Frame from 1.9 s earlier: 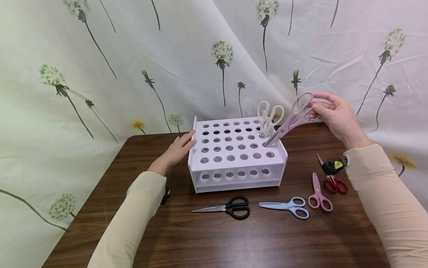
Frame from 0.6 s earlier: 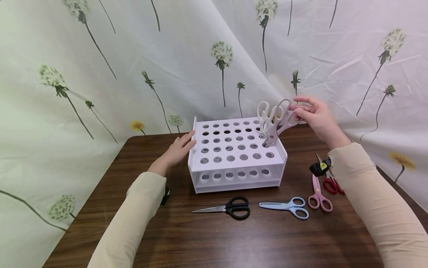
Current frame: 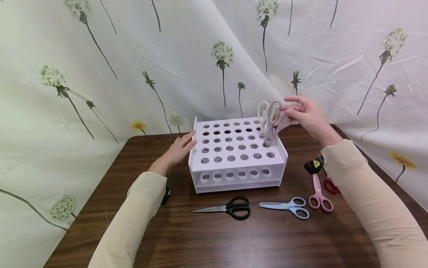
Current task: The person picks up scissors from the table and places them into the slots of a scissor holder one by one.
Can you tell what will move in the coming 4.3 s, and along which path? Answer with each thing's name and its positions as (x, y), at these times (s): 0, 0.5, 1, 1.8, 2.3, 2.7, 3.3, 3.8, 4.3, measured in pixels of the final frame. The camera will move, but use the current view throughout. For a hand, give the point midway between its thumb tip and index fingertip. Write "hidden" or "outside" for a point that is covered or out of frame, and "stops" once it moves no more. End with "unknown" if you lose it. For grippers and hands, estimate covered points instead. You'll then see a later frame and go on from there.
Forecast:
right hand: (274, 106) (270, 108) (267, 109) (269, 112) (270, 112) (276, 112) (284, 116) (294, 122) (305, 125)

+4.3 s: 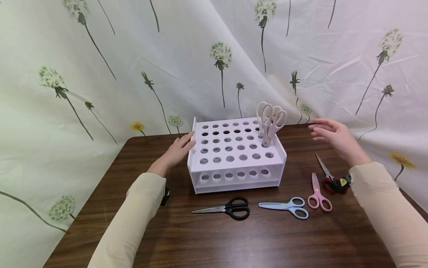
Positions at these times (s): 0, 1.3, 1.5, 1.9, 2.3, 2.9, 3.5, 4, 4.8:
right hand: (303, 125) (318, 137) (319, 139) (322, 146) (321, 154) (319, 163) (318, 169) (319, 173) (318, 174)

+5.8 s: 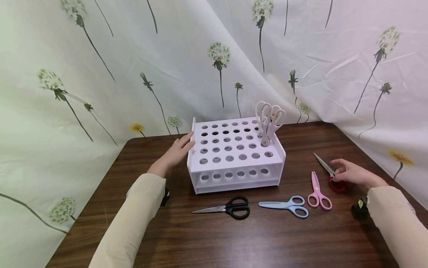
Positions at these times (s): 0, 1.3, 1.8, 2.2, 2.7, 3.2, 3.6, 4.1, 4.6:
red-handled scissors: (333, 174) (332, 138) (331, 131) (330, 127) (326, 123) (325, 122) (325, 122) (324, 119) (322, 119)
right hand: (322, 171) (327, 137) (326, 130) (323, 126) (321, 123) (321, 121) stops

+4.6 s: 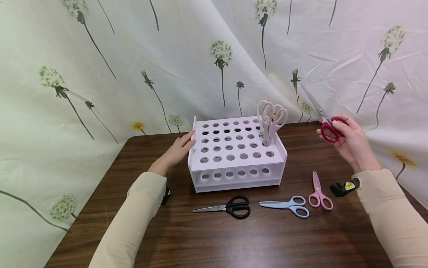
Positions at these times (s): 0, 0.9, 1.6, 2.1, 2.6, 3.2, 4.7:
red-handled scissors: (324, 118) (319, 117) (313, 121) (312, 126) (310, 129) (305, 133) (296, 132)
right hand: (324, 119) (320, 117) (316, 118) (317, 120) (315, 120) (309, 122) (301, 122)

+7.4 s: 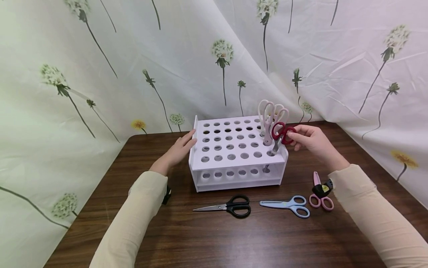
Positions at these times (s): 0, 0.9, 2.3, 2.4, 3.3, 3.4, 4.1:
right hand: (279, 136) (276, 137) (290, 141) (291, 142) (298, 150) (300, 152) (305, 156)

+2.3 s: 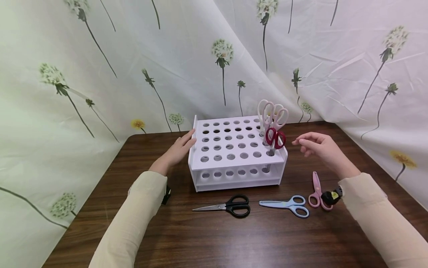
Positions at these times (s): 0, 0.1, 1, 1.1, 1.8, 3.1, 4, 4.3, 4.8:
right hand: (289, 141) (290, 142) (298, 150) (299, 152) (305, 156) (311, 170) (306, 186) (306, 187) (308, 189)

